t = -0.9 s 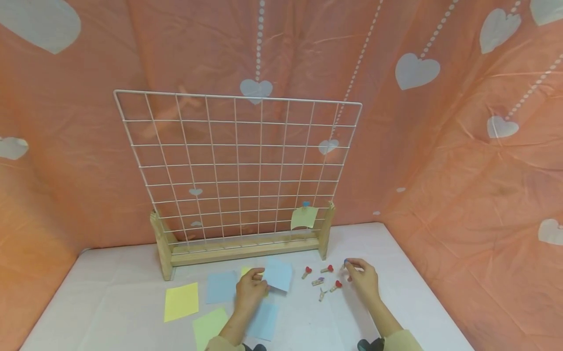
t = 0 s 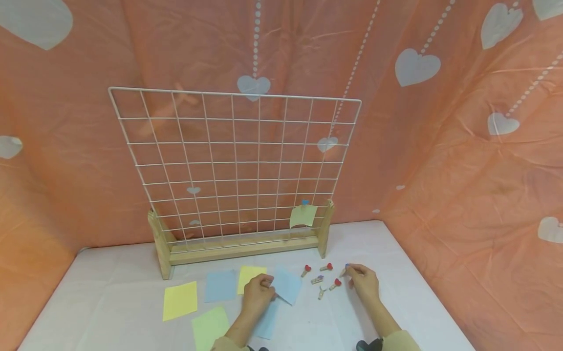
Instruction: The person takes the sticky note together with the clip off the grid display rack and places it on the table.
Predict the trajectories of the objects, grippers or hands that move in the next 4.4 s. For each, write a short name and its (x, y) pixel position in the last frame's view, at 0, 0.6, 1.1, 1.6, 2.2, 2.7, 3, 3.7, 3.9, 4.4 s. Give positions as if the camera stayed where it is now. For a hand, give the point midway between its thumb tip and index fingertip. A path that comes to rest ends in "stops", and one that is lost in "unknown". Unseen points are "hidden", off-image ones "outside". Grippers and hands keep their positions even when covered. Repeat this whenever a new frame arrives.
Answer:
left hand: (270, 286) (269, 286) (267, 278) (270, 255) (273, 238) (281, 231) (284, 229) (288, 228) stops
right hand: (345, 267) (346, 271) (347, 265) (337, 243) (325, 223) (314, 211) (311, 207) (303, 202) stops

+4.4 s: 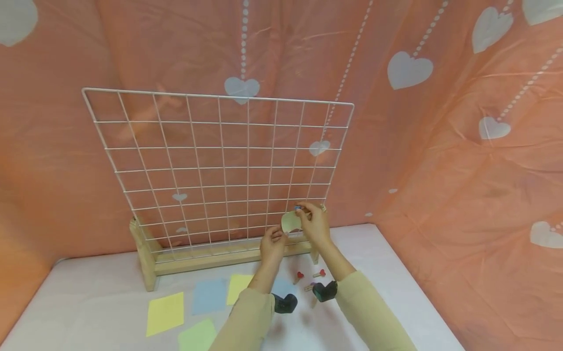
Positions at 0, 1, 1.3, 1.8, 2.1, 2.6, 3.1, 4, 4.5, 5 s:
light green sticky note: (291, 222) (291, 230) (287, 236) (275, 251) (270, 258) (262, 270) (250, 277) (215, 296) (192, 305) (172, 314)
wooden clip with light blue heart: (298, 209) (299, 209) (300, 210) (308, 223) (313, 231) (323, 243) (327, 257) (331, 274) (335, 282) (341, 288)
left hand: (282, 230) (277, 238) (272, 245) (261, 260) (258, 265) (248, 277) (235, 285) (199, 304) (175, 315) (155, 323)
right hand: (293, 207) (296, 206) (299, 208) (307, 220) (312, 227) (320, 240) (325, 254) (330, 272) (336, 279) (343, 284)

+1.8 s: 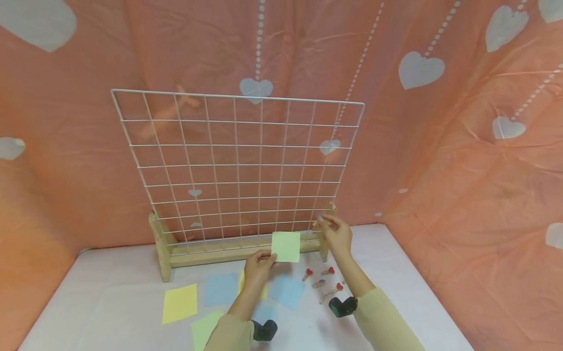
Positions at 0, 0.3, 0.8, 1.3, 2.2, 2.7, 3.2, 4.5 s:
light green sticky note: (286, 247) (281, 253) (273, 265) (261, 271) (228, 288) (207, 296) (188, 303) (137, 313)
wooden clip with light blue heart: (318, 220) (322, 228) (332, 241) (336, 254) (339, 271) (343, 279) (350, 285) (354, 290)
left hand: (271, 256) (268, 260) (259, 271) (246, 278) (212, 296) (190, 305) (172, 312) (120, 327)
right hand: (317, 217) (322, 224) (329, 237) (334, 251) (339, 269) (345, 276) (351, 281) (357, 287)

